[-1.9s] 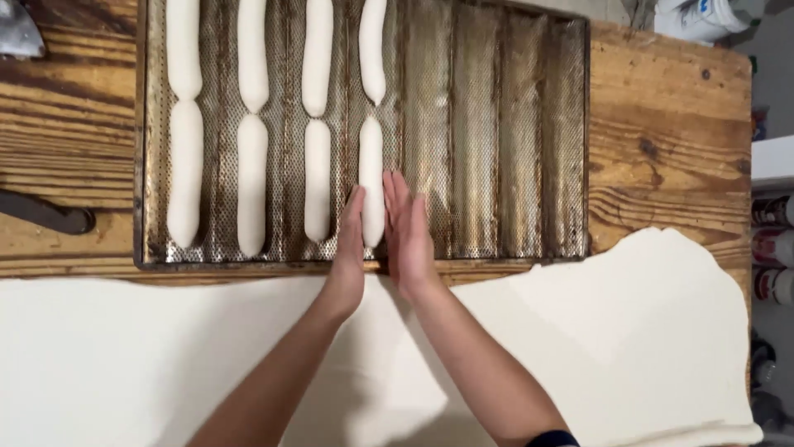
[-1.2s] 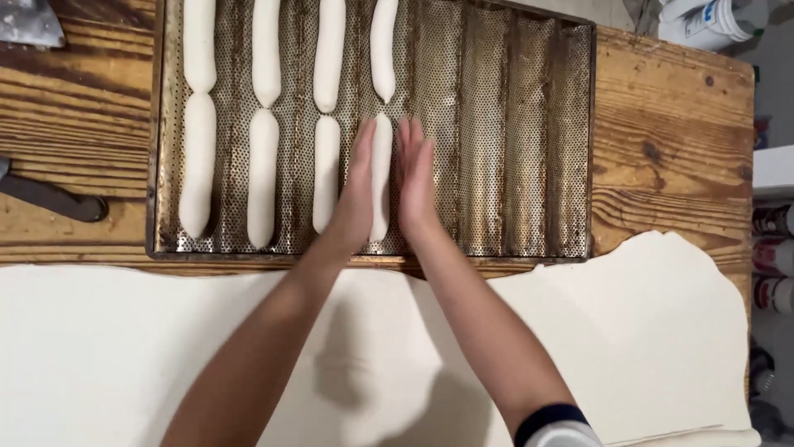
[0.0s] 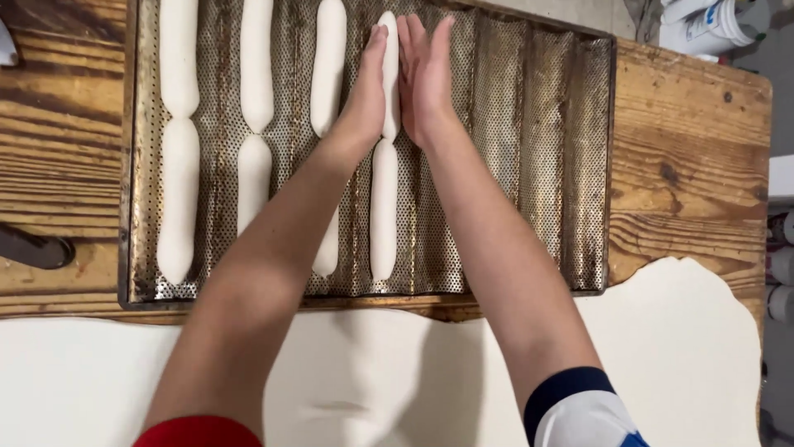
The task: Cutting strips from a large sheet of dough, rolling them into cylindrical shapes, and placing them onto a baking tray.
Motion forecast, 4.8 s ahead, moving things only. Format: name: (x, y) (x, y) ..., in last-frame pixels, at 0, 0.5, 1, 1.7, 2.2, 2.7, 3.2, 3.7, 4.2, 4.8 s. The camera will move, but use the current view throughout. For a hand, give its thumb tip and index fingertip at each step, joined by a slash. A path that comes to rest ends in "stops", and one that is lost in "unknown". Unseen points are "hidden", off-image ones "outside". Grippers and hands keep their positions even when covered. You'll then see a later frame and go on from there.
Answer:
slim shaped dough roll: (390, 75) (383, 81) (380, 96) stops
left hand: (377, 43)/(390, 38) (373, 71)/(411, 64) unknown
right hand: (450, 20)/(408, 14) (438, 76)/(409, 64) (403, 414)/(398, 392) outside outside outside outside outside outside outside

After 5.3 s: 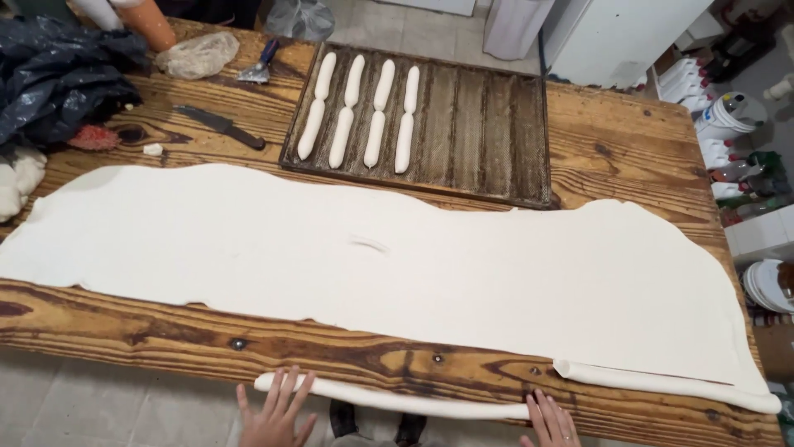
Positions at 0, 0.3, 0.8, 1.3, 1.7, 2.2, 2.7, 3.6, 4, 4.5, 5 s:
long rolled dough strip: (409, 404) (413, 348) (411, 402) (416, 371) (413, 385) (413, 382) (421, 381) (409, 399) (417, 353) stops
left hand: (317, 413)/(311, 372) (311, 310)/(288, 278) (318, 381)/(306, 341) (335, 361)/(329, 328) (312, 318)/(327, 299) (318, 349)/(324, 313) (322, 344)/(330, 319) (321, 366)/(316, 333) (316, 330)/(316, 300) (316, 328)/(305, 296) (319, 357)/(308, 318)
right hand: (519, 432)/(528, 397) (522, 348)/(536, 318) (518, 407)/(535, 375) (508, 385)/(512, 355) (543, 349)/(513, 327) (526, 375)/(522, 342) (537, 367)/(531, 341) (538, 395)/(540, 362) (544, 367)/(554, 333) (542, 371)/(552, 340) (545, 384)/(552, 351)

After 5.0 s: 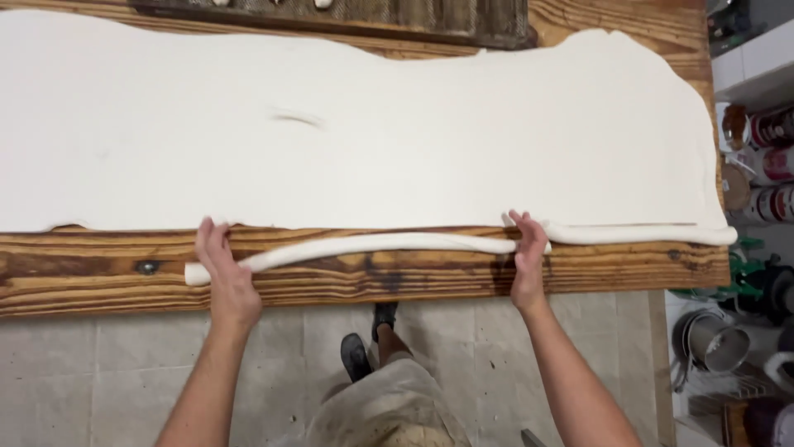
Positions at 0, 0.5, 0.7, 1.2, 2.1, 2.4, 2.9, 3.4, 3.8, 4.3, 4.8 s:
long rolled dough strip: (370, 242) (371, 257) (374, 238) (371, 260) (356, 251) (358, 254) (350, 253) (354, 250) (350, 250) stops
small dough end scrap: hidden hidden hidden hidden (530, 237) (532, 238) (536, 239) (540, 241) (542, 261) (539, 261) (540, 247)
left hand: (243, 269)/(222, 224) (248, 249)/(223, 207) (243, 261)/(221, 223) (244, 243)/(212, 211) (495, 288)/(496, 253) (483, 271)/(486, 251) (484, 277)/(484, 252) (478, 275)/(487, 244) (482, 286)/(488, 254) stops
right hand: (520, 255)/(525, 219) (516, 233)/(526, 199) (520, 241)/(527, 207) (513, 230)/(520, 192) (534, 278)/(533, 248) (553, 206)/(533, 181) (526, 227)/(518, 202) (508, 237)/(519, 198) (519, 252)/(519, 218) (516, 252)/(521, 217) (507, 252)/(522, 210)

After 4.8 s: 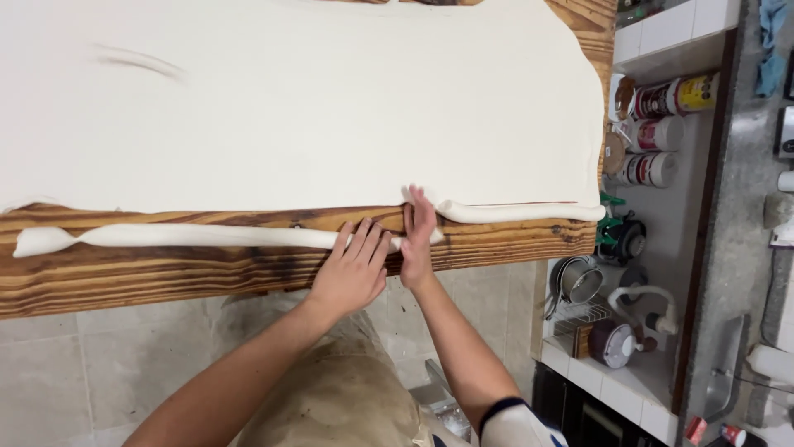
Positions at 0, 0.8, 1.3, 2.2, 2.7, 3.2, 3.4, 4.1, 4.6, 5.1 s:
long rolled dough strip: (230, 236) (257, 233) (257, 233) (257, 233) (257, 233) (257, 233) (257, 233) (282, 231) (275, 233) (274, 216)
dough end scrap: (43, 241) (50, 252) outside outside hidden hidden hidden hidden hidden hidden
small dough end scrap: (435, 236) (451, 239) (459, 241) hidden hidden hidden hidden hidden hidden hidden
left hand: (385, 270)/(389, 235) (74, 281)/(33, 243) outside outside unknown
right hand: (403, 242)/(423, 194) (433, 239)/(427, 215) (458, 246)/(458, 233) outside unknown

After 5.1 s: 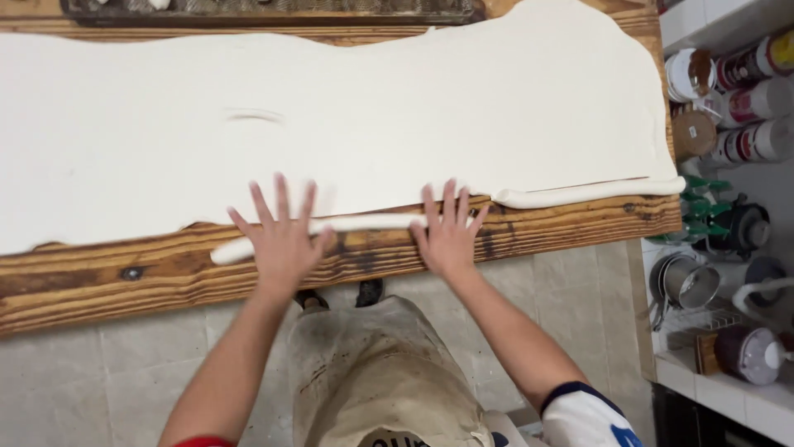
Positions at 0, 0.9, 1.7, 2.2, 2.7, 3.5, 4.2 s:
long rolled dough strip: (354, 223) (352, 258) (349, 250) (341, 256) (328, 267) (344, 240) (345, 242)
left hand: (331, 225)/(313, 186) (278, 263)/(254, 220) (279, 256)/(273, 232) (245, 275)/(242, 242) (233, 279)/(226, 248) (258, 264)/(244, 236) (257, 265)/(242, 238)
right hand: (412, 224)/(426, 188) (441, 247)/(448, 211) (365, 207)/(345, 185) (353, 237)/(346, 197) (341, 255)/(352, 202) (324, 222)/(334, 175) (334, 214)/(344, 174)

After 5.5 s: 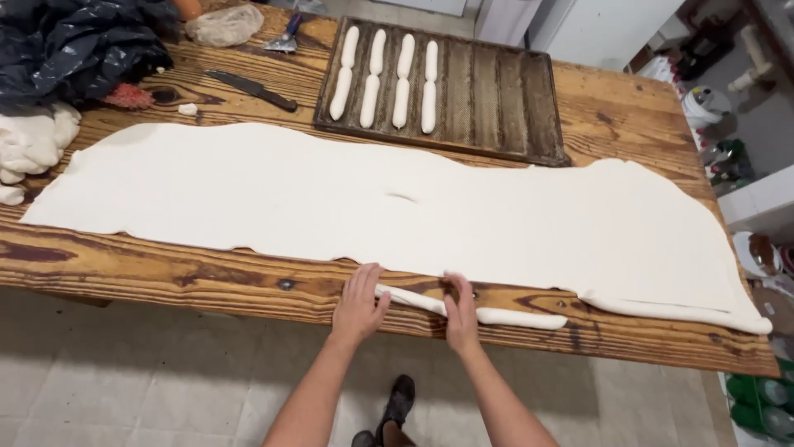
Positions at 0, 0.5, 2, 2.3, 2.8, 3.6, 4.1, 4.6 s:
long rolled dough strip: (457, 312) (407, 298) (398, 291) (408, 281) (408, 281) (408, 281) (405, 293) (401, 327)
left hand: (386, 294)/(381, 270) (385, 298)/(383, 273) (408, 313)/(418, 278) (466, 315)/(476, 282) (519, 330)/(511, 290) (531, 348)/(535, 304) (419, 313)/(418, 288) (410, 336)/(420, 321)
right hand: (448, 296)/(449, 275) (449, 277)/(449, 259) (416, 302)/(415, 270) (475, 314)/(473, 284) (540, 324)/(542, 293) (538, 338)/(534, 303) (542, 337)/(542, 316) (544, 324)/(543, 307)

